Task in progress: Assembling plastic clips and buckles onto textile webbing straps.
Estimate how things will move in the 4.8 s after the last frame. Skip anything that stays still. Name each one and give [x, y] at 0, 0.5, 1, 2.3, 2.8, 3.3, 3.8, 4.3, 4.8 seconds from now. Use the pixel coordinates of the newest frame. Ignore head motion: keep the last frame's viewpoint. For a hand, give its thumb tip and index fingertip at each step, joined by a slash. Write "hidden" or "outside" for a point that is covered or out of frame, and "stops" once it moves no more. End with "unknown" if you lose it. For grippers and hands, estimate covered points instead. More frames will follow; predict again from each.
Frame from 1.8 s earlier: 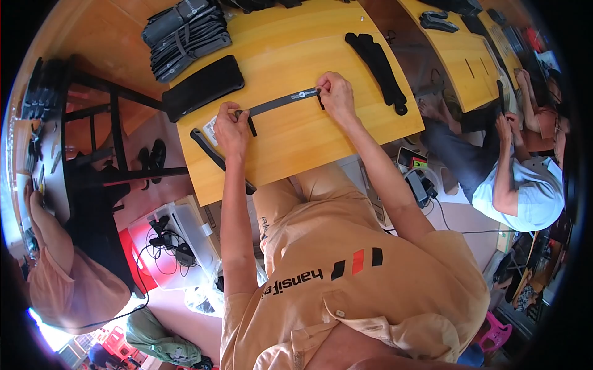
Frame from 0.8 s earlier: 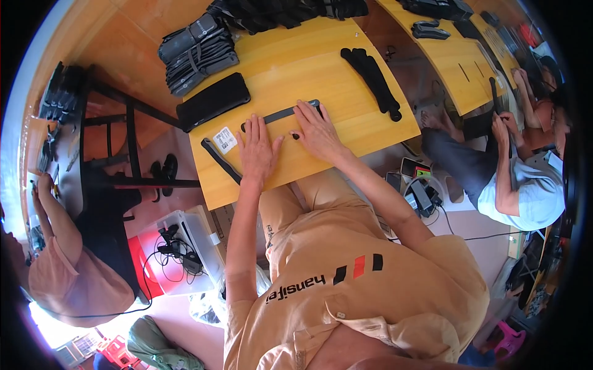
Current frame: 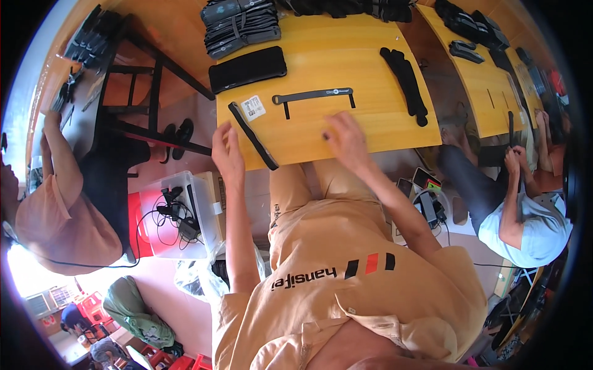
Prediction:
small stack of grey straps: [253, 137] [244, 150] [257, 140] [273, 138] [278, 138] [274, 146] [280, 142] stops
left hand: [237, 130]/[232, 123] [259, 162]/[266, 162] [283, 159]/[283, 156] [305, 165]/[297, 152] [311, 173]/[303, 156] [312, 184]/[308, 164] [311, 178]/[308, 159] [313, 186]/[313, 163] [313, 185]/[314, 164]
right hand: [324, 137]/[328, 116] [276, 171]/[274, 158] [306, 171]/[299, 164] [319, 168]/[318, 165] [321, 176]/[323, 172] [323, 180]/[321, 180] [326, 180]/[324, 179] [325, 179]/[323, 178] [322, 185]/[322, 182]

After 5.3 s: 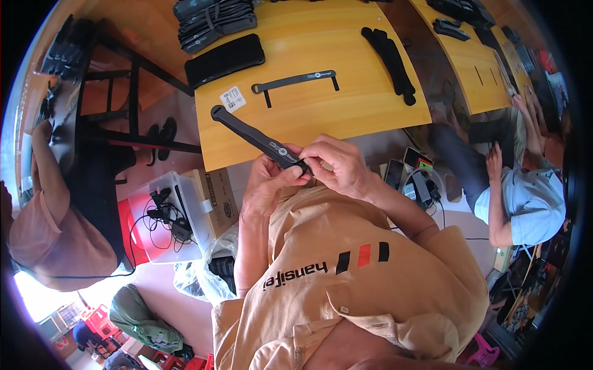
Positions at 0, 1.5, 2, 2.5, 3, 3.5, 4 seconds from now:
small stack of grey straps: [259, 140] [286, 137] [289, 133] [297, 148] [225, 147] [234, 131] [225, 127]
grey strap with white logo: hidden hidden [310, 131] [345, 39] outside [384, 78] [318, 111]
left hand: [300, 167]/[300, 151] [285, 148]/[305, 149] [296, 163]/[308, 161] [273, 199]/[287, 190] [237, 164]/[246, 160] [245, 151]/[236, 150] [306, 130]/[303, 119]
right hand: [311, 158]/[310, 153] [320, 156]/[313, 153] [320, 103]/[317, 106] outside outside [413, 66]/[409, 66] [363, 91]/[356, 80]

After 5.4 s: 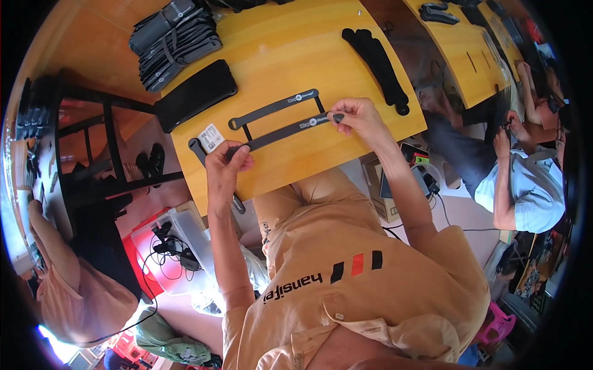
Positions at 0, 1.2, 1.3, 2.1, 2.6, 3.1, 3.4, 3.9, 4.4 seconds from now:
grey strap with white logo: [282, 133] [277, 113] [277, 113] [276, 112] [276, 112] stops
left hand: [246, 147]/[248, 149] [236, 126]/[234, 130] [236, 126]/[234, 129] [235, 125]/[234, 130] [236, 125]/[233, 129] [236, 124]/[233, 129] [236, 124]/[232, 129] [235, 125]/[231, 128] [233, 124]/[228, 126]
right hand: [331, 117]/[331, 118] [322, 97]/[319, 97] [322, 97]/[319, 97] [322, 98]/[319, 96] [318, 95]/[318, 95] stops

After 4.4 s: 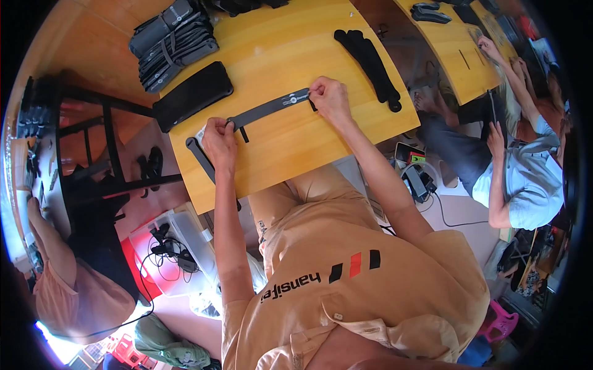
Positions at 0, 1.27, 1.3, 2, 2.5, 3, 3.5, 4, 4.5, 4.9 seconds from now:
small stack of grey straps: [209, 170] [209, 170] [209, 170] [209, 170] [209, 170] [209, 170] [215, 176] [221, 189] [221, 186] [224, 182]
left hand: [230, 124]/[226, 126] [273, 134]/[256, 110] [271, 134]/[253, 111] [244, 143]/[220, 127] [307, 166]/[304, 147] [240, 211]/[228, 198] [229, 210]/[233, 203] [239, 196]/[251, 189] [258, 196]/[258, 187] [266, 198]/[261, 186]
right hand: [313, 92]/[313, 91] [302, 121]/[297, 102] [303, 120]/[298, 102] [319, 110]/[318, 94] [295, 164]/[277, 133] [261, 191]/[251, 162] [239, 200]/[231, 173] [277, 197]/[270, 194] [284, 205]/[278, 202] [287, 207]/[281, 204]

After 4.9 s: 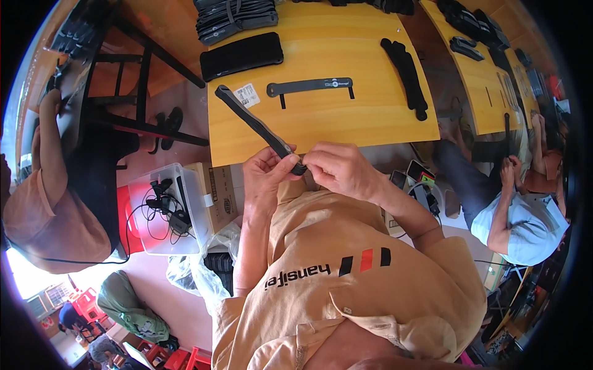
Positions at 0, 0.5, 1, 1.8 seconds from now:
small stack of grey straps: [259, 129] [265, 126] [272, 126] [265, 131]
left hand: [294, 156]/[291, 147] [298, 154]/[295, 146] [303, 159]/[298, 145] [298, 161]/[301, 158]
right hand: [313, 168]/[309, 163] [317, 163]/[313, 160] [315, 162]/[314, 161] [315, 154]/[312, 152]

